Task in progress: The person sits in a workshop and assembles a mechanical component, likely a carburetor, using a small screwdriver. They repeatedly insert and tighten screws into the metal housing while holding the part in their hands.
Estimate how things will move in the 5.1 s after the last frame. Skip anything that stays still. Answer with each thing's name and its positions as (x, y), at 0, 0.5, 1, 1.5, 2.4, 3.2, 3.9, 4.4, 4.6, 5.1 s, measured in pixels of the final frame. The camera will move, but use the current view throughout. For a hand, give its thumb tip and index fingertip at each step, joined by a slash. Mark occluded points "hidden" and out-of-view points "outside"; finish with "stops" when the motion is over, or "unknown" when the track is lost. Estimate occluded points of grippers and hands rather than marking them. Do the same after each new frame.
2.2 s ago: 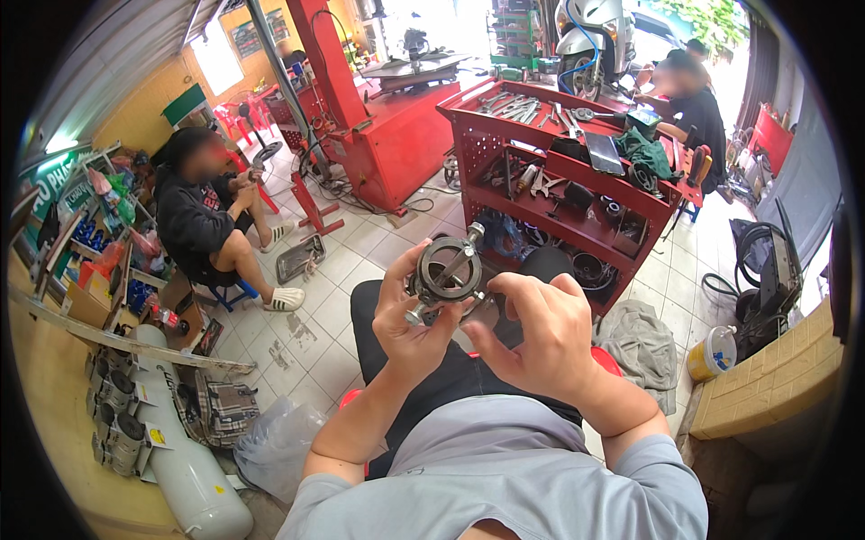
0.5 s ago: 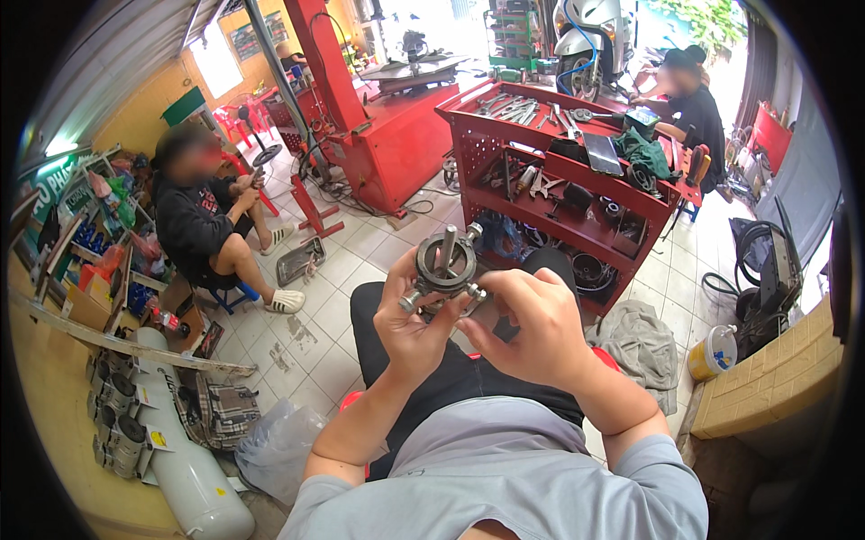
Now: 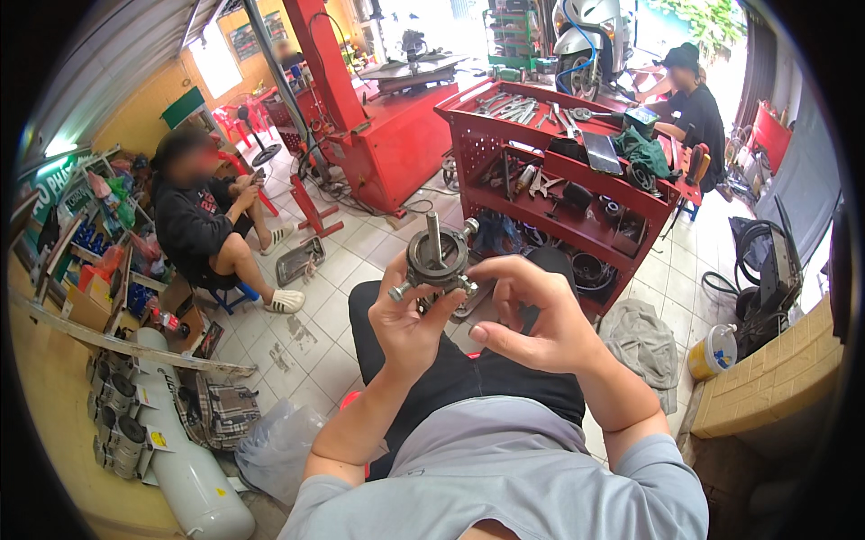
metal cylindrical housing with rod and bolts: (437, 267) (436, 268) (452, 274) (456, 275) (456, 280) (457, 280) (455, 281) (424, 274) stops
left hand: (461, 298)/(452, 279) (460, 297)/(447, 271) (472, 299)/(450, 277) (476, 299)/(455, 282) (478, 304)/(455, 288) (477, 306)/(455, 293) (477, 306)/(455, 292) (452, 297)/(427, 278) stops
right hand: (475, 331)/(477, 289) (477, 322)/(480, 297) (482, 300)/(487, 278) (485, 299)/(495, 287) (491, 300)/(501, 284) (488, 304)/(500, 290) (487, 307)/(500, 288) (791, 451)/(720, 457) unknown

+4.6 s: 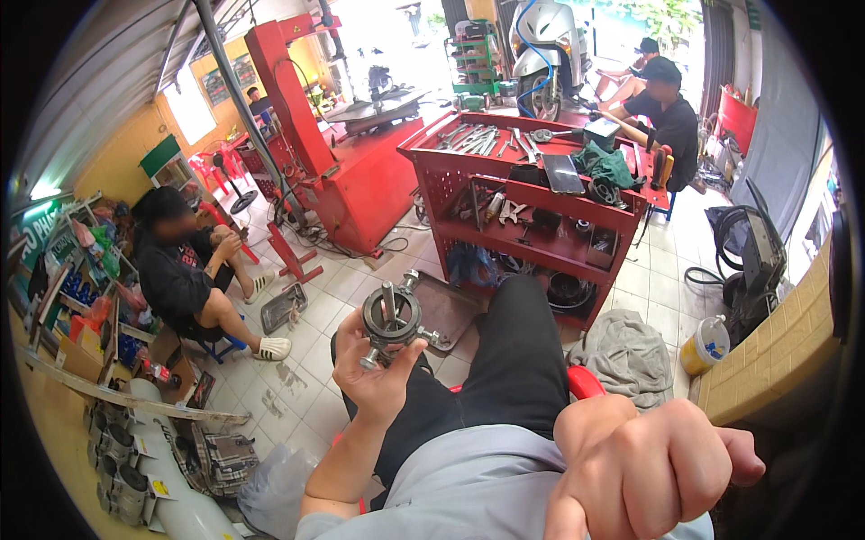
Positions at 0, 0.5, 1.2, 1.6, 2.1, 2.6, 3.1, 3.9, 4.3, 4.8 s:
metal cylindrical housing with rod and bolts: (392, 321) (395, 323) (384, 316) (390, 314) (402, 308) (374, 303) (422, 280) (408, 242) (427, 265) (441, 262)
left hand: (421, 339)/(394, 325) (421, 341)/(392, 319) (412, 337)/(372, 314) (416, 335)/(379, 313) (427, 331)/(394, 310) (403, 323)/(374, 302) (434, 295)/(415, 289) (419, 248)/(409, 245) (435, 267)/(417, 264) (417, 263)/(431, 267)

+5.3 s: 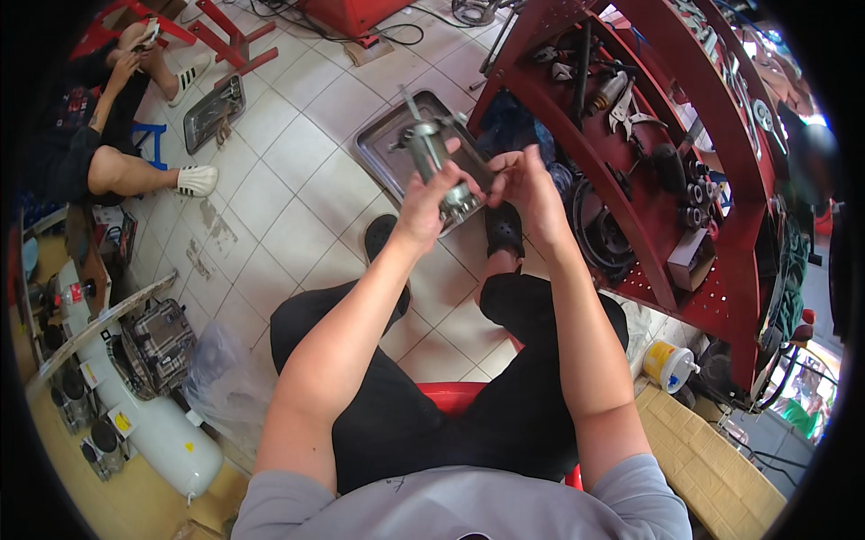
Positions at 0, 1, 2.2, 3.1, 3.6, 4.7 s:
metal cylindrical housing with rod and bolts: (435, 165) (436, 164) (432, 171) (426, 170) (406, 158) (413, 159)
left hand: (442, 162)/(462, 145) (456, 190)/(464, 142) (466, 203)/(466, 170) (464, 201)/(464, 173) (401, 163)/(443, 134) (440, 169)/(448, 140)
right hand: (526, 147)/(490, 168) (524, 157)/(512, 209) (523, 195)/(512, 215) (476, 211)/(489, 211) (470, 186)/(465, 178) (591, 149)/(571, 196)

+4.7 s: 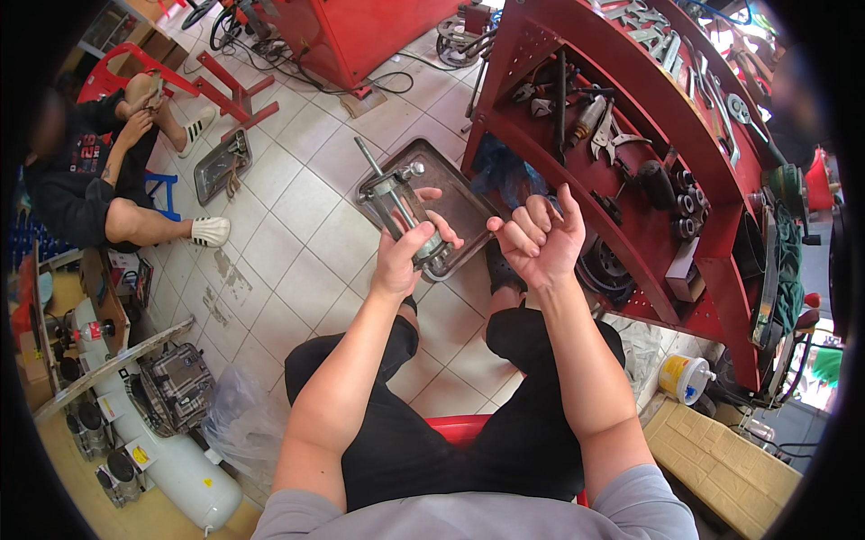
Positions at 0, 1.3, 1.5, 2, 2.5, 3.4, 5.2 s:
metal cylindrical housing with rod and bolts: (404, 213) (411, 219) (408, 219) (413, 223) (416, 223) (403, 200) (375, 208)
left hand: (427, 221)/(435, 192) (441, 243)/(442, 207) (430, 244)/(441, 210) (428, 256)/(443, 221) (428, 252)/(445, 222) (391, 178)/(412, 188) (353, 193)/(387, 201)
right hand: (566, 184)/(552, 232) (437, 323)/(478, 310) (424, 330)/(468, 317) (421, 338)/(469, 326) (424, 334)/(465, 324) (464, 258)/(467, 254) (443, 274)/(446, 276)

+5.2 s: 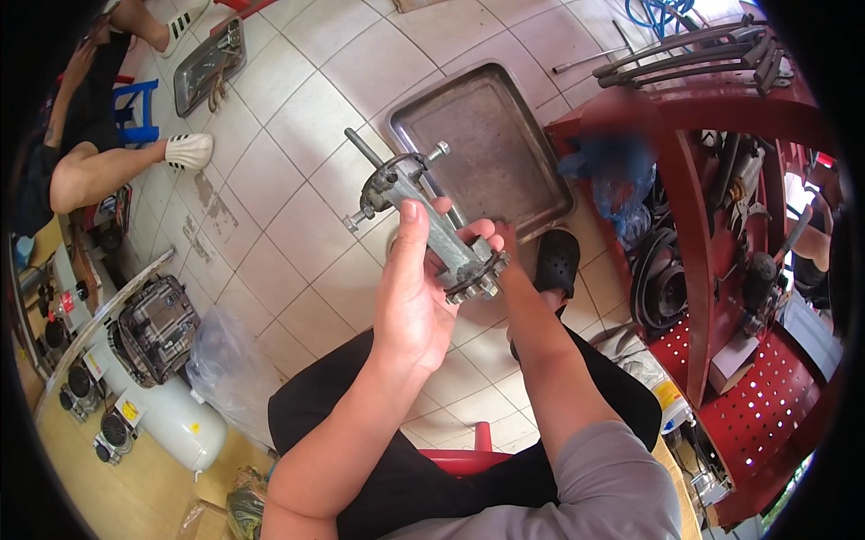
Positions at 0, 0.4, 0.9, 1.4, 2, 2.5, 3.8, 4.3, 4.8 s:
metal cylindrical housing with rod and bolts: (432, 227) (436, 228) (440, 226) (434, 229) (455, 243) (517, 450) outside outside outside
small silver nut: hidden hidden hidden hidden hidden (599, 480) outside outside outside
left hand: (396, 199)/(453, 204) (396, 199)/(452, 202) (401, 201)/(456, 202) (402, 204)/(454, 204) (467, 217)/(486, 226) (568, 465)/(563, 431) outside outside outside
right hand: (481, 238)/(484, 240) (501, 209)/(497, 208) (478, 234)/(482, 229) (481, 229)/(480, 231) (493, 172)/(496, 178) (596, 489)/(608, 471) outside outside outside

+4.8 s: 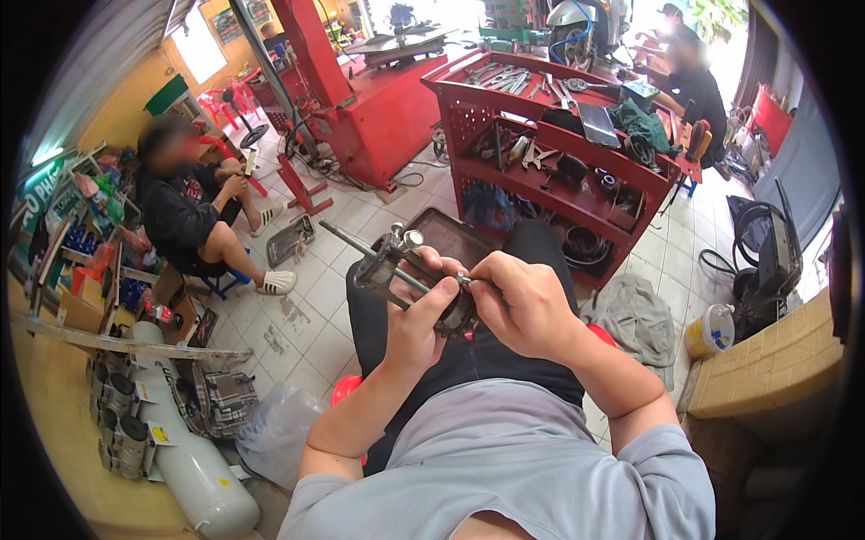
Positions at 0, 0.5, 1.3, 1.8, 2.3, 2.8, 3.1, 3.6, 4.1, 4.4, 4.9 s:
silver bolt: hidden hidden hidden (486, 286) (468, 288) (490, 287) (487, 296) (483, 291) (481, 282) stops
right hand: (471, 289)/(483, 284) (471, 293)/(476, 283) (482, 290)/(482, 282) (469, 293)/(474, 277) (475, 305)/(494, 302) (497, 306)/(505, 311) (491, 312)/(501, 314) (493, 306)/(501, 310) (492, 292)/(507, 290) (493, 276)/(480, 267) (490, 278)/(470, 259)

